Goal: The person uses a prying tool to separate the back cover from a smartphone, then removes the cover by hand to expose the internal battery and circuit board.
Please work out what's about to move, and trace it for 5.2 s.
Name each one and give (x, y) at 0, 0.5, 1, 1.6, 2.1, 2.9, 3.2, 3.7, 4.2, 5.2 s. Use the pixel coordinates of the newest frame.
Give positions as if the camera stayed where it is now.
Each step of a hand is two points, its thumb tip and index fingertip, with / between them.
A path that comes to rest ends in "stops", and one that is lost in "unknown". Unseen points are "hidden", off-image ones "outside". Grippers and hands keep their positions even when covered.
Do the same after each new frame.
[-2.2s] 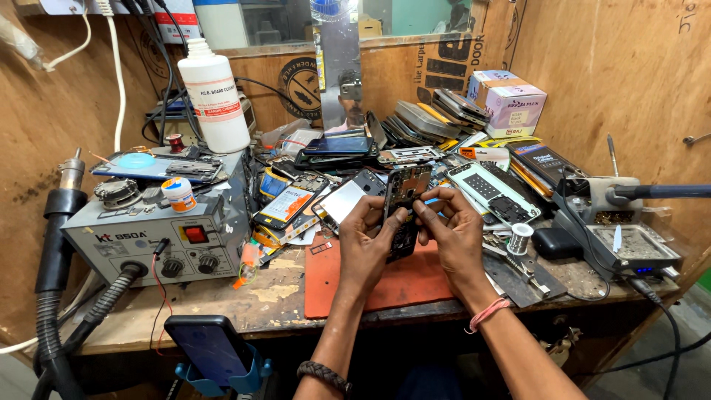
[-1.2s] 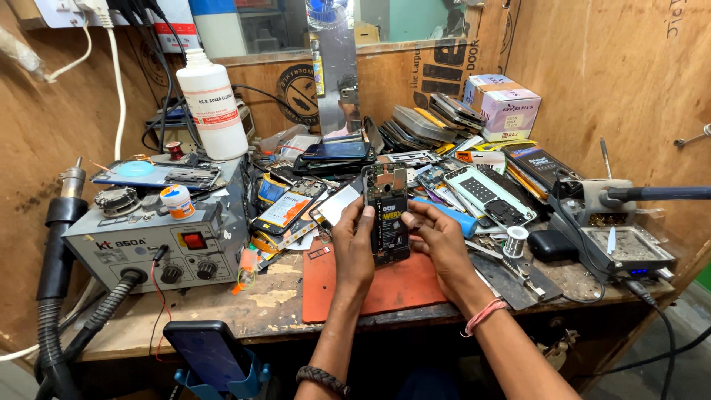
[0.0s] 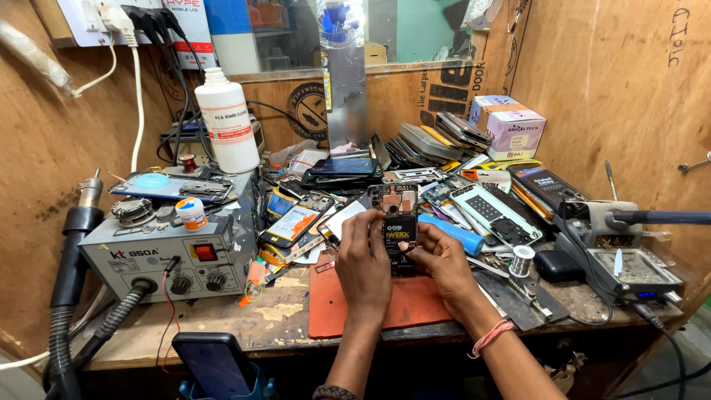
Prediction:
opened smartphone with exposed black battery: (396, 229) (394, 228) (393, 228) (392, 229) (391, 229) (390, 229) (395, 229) (403, 230) (403, 230) (410, 234)
left hand: (378, 222)/(377, 214) (379, 229)/(378, 214) (385, 223)/(378, 210) (376, 223)/(375, 212) (376, 224)/(374, 211) (375, 224)/(373, 215) (368, 221)/(363, 211) (372, 236)/(383, 227) (384, 244)/(386, 220) (387, 256)/(389, 247)

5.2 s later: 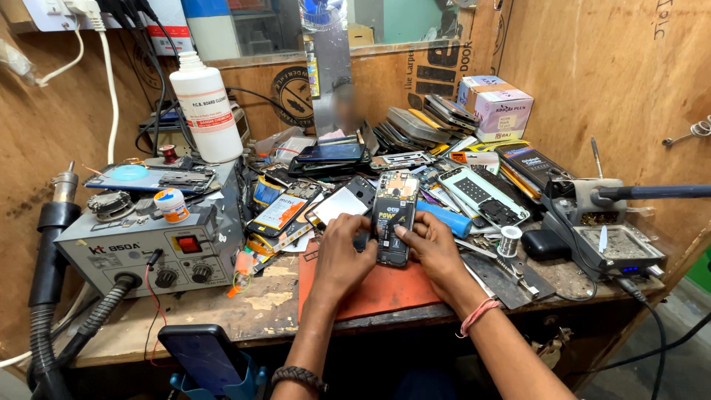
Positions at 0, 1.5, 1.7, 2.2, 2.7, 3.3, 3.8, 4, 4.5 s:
orange and black flex ribbon cable: hidden hidden (378, 259) (370, 245) (332, 199) (311, 202) hidden hidden hidden
left hand: (371, 241)/(373, 232) (385, 250)/(381, 243) (381, 252)/(383, 241) (377, 248)/(379, 243) (343, 220)/(345, 230) (313, 216)/(316, 214) (292, 228)/(272, 214) (302, 235)/(268, 218) (309, 231)/(285, 212)
right hand: (398, 228)/(396, 218) (410, 220)/(407, 207) stops

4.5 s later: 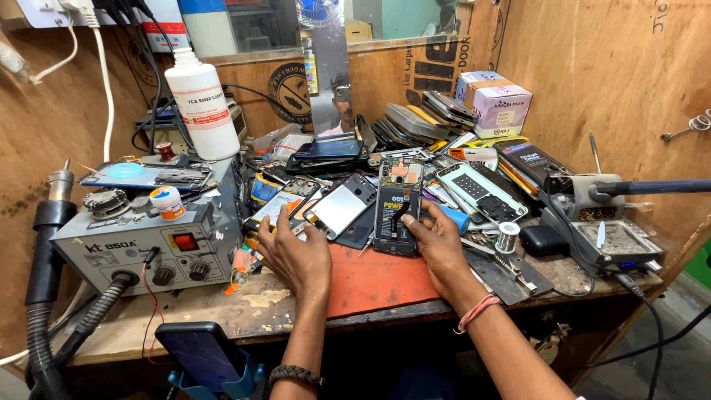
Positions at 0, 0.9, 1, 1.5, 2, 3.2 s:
left hand: (306, 228)/(282, 209) (301, 231)/(290, 205) (305, 230)/(296, 206) (375, 238)/(381, 226) (386, 250)/(388, 239) (398, 251)/(396, 237)
right hand: (405, 217)/(402, 205) (406, 217)/(403, 203) (407, 218)/(404, 204) (417, 214)/(408, 211) (421, 211)/(411, 208) (407, 215)/(398, 219)

